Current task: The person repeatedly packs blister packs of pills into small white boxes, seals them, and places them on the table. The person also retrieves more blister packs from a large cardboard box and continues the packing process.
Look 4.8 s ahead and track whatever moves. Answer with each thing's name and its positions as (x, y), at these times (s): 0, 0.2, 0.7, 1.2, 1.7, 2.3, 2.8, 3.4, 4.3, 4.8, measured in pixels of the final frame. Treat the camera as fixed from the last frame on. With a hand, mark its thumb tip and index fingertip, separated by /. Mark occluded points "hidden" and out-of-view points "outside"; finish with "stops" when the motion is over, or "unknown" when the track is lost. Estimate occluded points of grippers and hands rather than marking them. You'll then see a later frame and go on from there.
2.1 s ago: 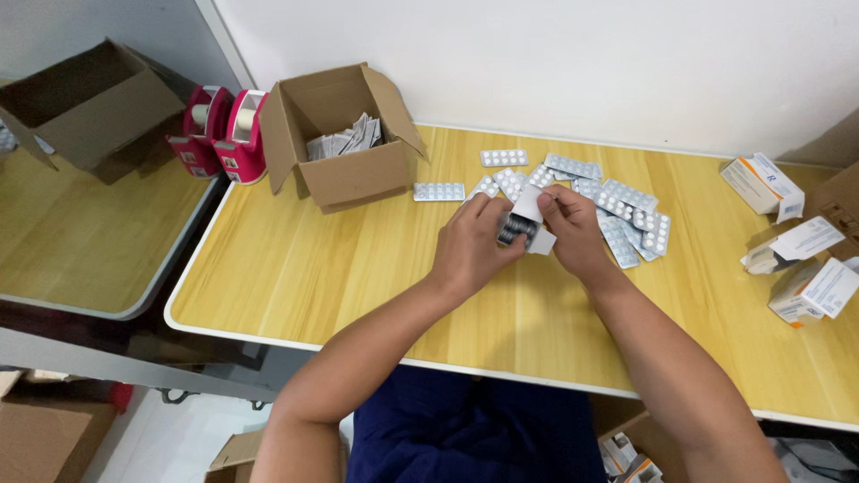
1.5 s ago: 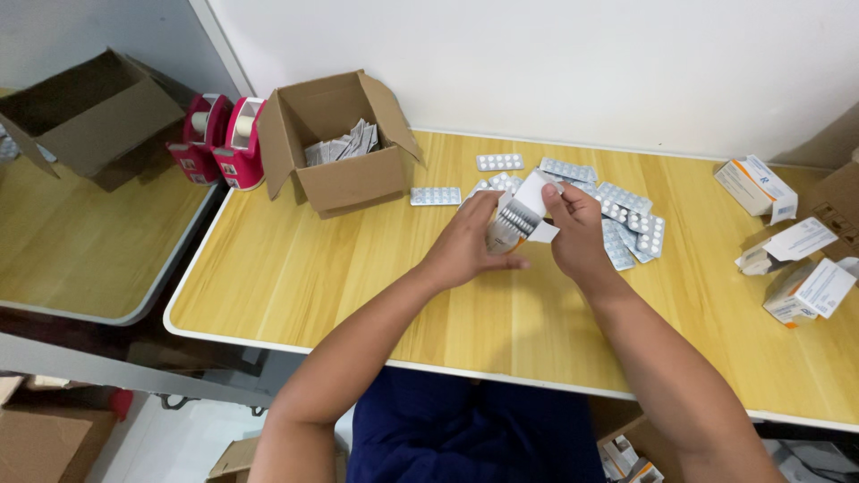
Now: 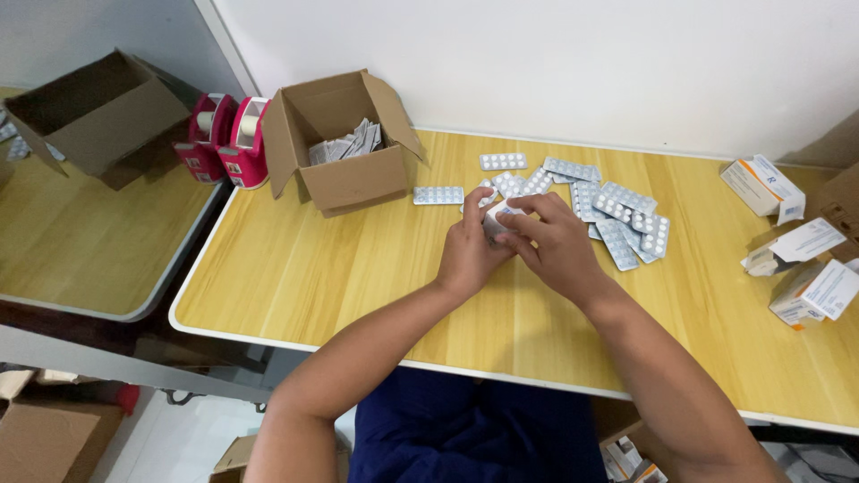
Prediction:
white and orange medicine box: (499, 219) (501, 215) (344, 263) (300, 245) stops
white and orange medicine box: (795, 247) (795, 247) (795, 247) (795, 247) (795, 247) (795, 247) (819, 234) (731, 149) (529, 196) (543, 214)
folded paper leaflet: hidden hidden hidden hidden hidden hidden hidden (351, 67) (537, 257) (537, 257)
left hand: (520, 240)/(487, 191) (517, 238)/(491, 188) (326, 277)/(347, 247) (458, 224)/(455, 203) (354, 152)/(350, 150) (344, 147)/(339, 141) (344, 151)/(342, 146) (353, 53)/(345, 46) (554, 248)/(548, 230) (530, 244)/(554, 206)
right hand: (505, 235)/(501, 218) (499, 241)/(503, 220) (488, 231)/(496, 202) (569, 200)/(572, 183) (571, 210)/(575, 191) (573, 217)/(576, 197) (739, 225)/(754, 204) (726, 177)/(718, 153) (567, 206)/(564, 187) (575, 211)/(570, 205)

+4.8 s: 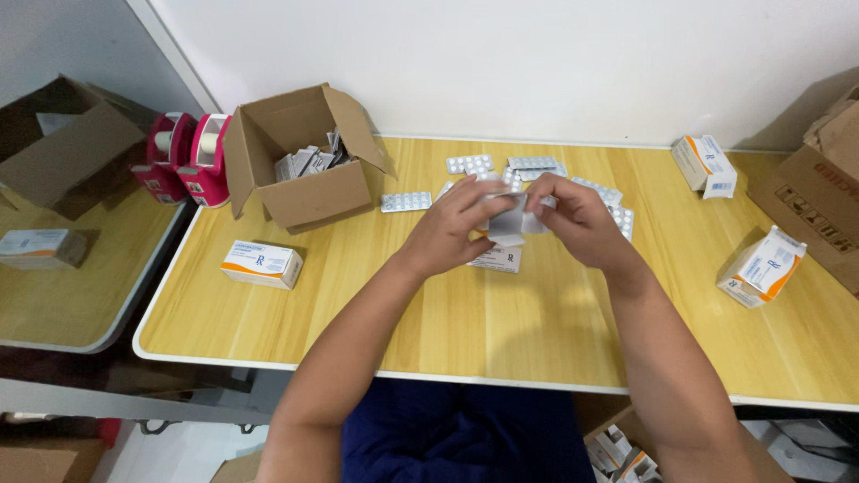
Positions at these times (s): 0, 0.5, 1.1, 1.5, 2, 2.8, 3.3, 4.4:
white and orange medicine box: (499, 215) (466, 181) (475, 188) (487, 198) (505, 277) stops
folded paper leaflet: (497, 256) (487, 247) (494, 203) hidden hidden hidden hidden hidden
stack of silver pill blister packs: (476, 190) (476, 190) (476, 190) (476, 190) (476, 190) (460, 186) (467, 194) (427, 185)
left hand: (493, 245)/(511, 205) (452, 193)/(463, 157) (465, 197)/(477, 165) (467, 205)/(483, 169) (481, 203)/(477, 175) (463, 191)/(455, 172) (474, 181)/(483, 179) (426, 168)/(438, 167)
right hand: (533, 208)/(527, 203) (498, 252)/(499, 236) (505, 209)/(515, 194) (505, 213)/(500, 206) (514, 209)/(515, 183) (531, 183)/(533, 170) (494, 207)/(486, 200) (491, 198)/(477, 173)

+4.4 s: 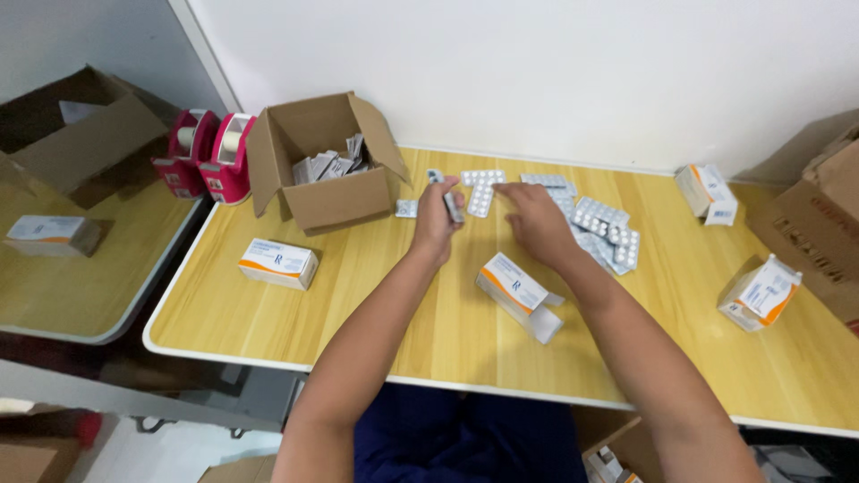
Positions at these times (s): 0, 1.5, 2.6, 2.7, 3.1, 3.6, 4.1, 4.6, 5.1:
stack of silver pill blister packs: (447, 199) (440, 181) (453, 193) (446, 189) (460, 196) (483, 200) (471, 197) (467, 200) (459, 198)
left hand: (447, 182)/(458, 182) (445, 180)/(439, 178) (473, 191)/(467, 185) (470, 191)/(464, 185) (478, 195)/(476, 194) (510, 205)/(496, 197) (491, 198)/(481, 192) (487, 196)/(481, 185) (479, 195)/(473, 188)
right hand: (508, 216)/(496, 190) (460, 198)/(458, 183) (485, 221)/(485, 210) (520, 214)/(527, 197) (550, 215)/(562, 193) (521, 185)/(525, 178) (554, 205)/(562, 210) (490, 203)/(499, 200) (532, 198)/(534, 192)

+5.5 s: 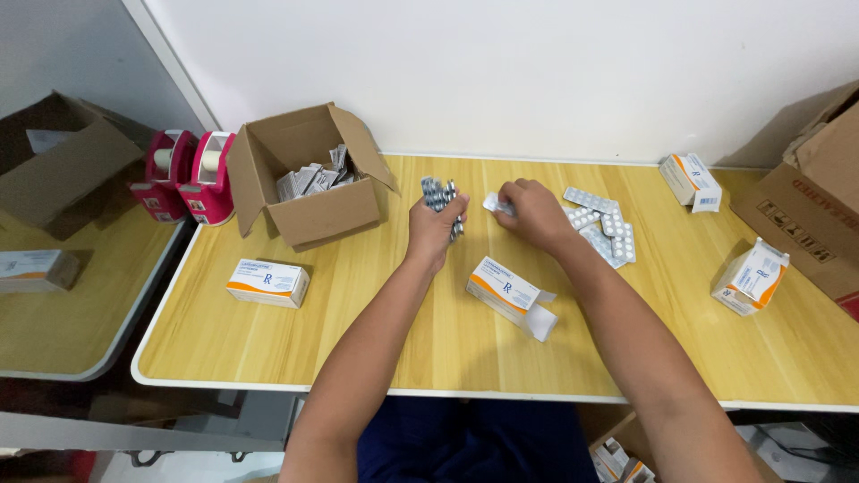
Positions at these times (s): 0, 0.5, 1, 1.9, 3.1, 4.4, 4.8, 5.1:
white and orange medicine box: (507, 294) (507, 294) (507, 294) (507, 294) (507, 294) (502, 248) (462, 198) (464, 197)
stack of silver pill blister packs: (442, 203) (431, 200) (451, 205) (470, 221) (473, 222) (579, 167) (534, 205) (508, 209)
left hand: (466, 198)/(460, 197) (451, 187)/(451, 193) (470, 194)/(472, 195) (483, 212)/(489, 209) (487, 208)/(490, 208) (483, 263)/(497, 228) (462, 217)/(445, 185) (467, 216)/(451, 181)
right hand: (498, 211)/(505, 202) (501, 212)/(495, 189) (516, 183)/(514, 174) (473, 276)/(466, 175) (470, 274)/(482, 165) (582, 179)/(579, 172) (556, 208)/(530, 208) (526, 216)/(504, 215)

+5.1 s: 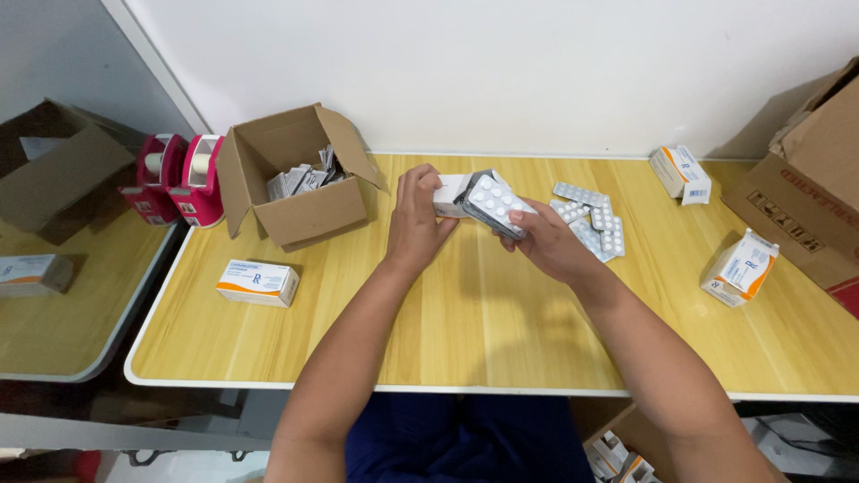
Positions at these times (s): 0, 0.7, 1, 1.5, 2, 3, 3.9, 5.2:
white and orange medicine box: (452, 195) (452, 204) (452, 204) (451, 206) (454, 205) (455, 204) (468, 211) (486, 213)
stack of silver pill blister packs: (498, 205) (490, 215) (494, 217) (490, 217) (489, 219) (485, 223) (493, 223) (486, 212)
left hand: (458, 214)/(440, 179) (459, 223)/(450, 180) (458, 220)/(450, 180) (455, 220)/(450, 183) (453, 220)/(455, 178) (450, 216)/(453, 186) (461, 227)/(459, 190) (497, 229)/(482, 193)
right hand: (515, 212)/(494, 212) (498, 226)/(484, 198) (504, 226)/(489, 198) (505, 222)/(483, 204) (503, 224)/(484, 206) (498, 231)/(479, 211) (494, 224)/(498, 206) (512, 200)/(503, 175)

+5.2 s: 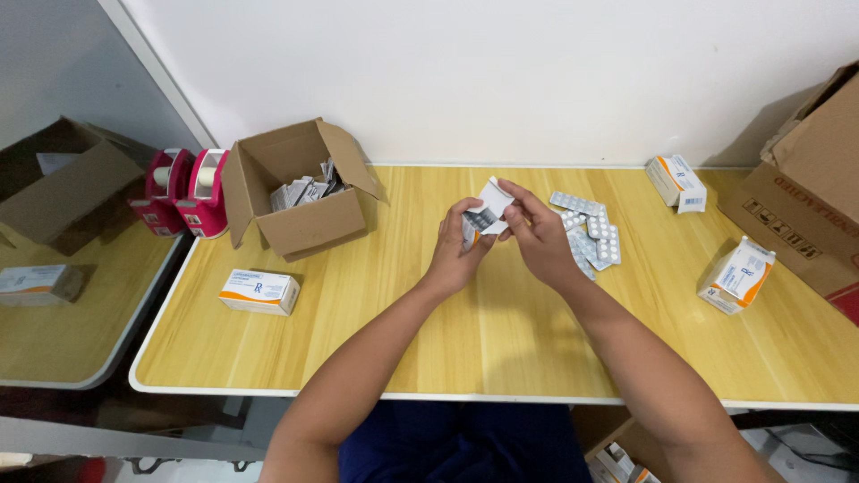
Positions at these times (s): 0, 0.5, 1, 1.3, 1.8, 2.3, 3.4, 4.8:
white and orange medicine box: (259, 291) (259, 291) (259, 291) (259, 291) (259, 291) (259, 291) (256, 259) (314, 245)
white and orange medicine box: (481, 220) (475, 225) (479, 226) (471, 225) (330, 316) (220, 337) (221, 292) (302, 274)
left hand: (493, 236)/(478, 200) (494, 232)/(474, 203) (500, 240)/(477, 204) (488, 239)/(464, 206) (356, 322)/(367, 280) (308, 359)/(283, 305) (282, 286)/(265, 253) (662, 245)/(645, 217)
right hand: (507, 207)/(498, 182) (486, 226)/(483, 211) (483, 233)/(484, 221) (476, 242)/(473, 226) (446, 264)/(443, 222) (428, 307)/(415, 274) (428, 310)/(417, 286) outside

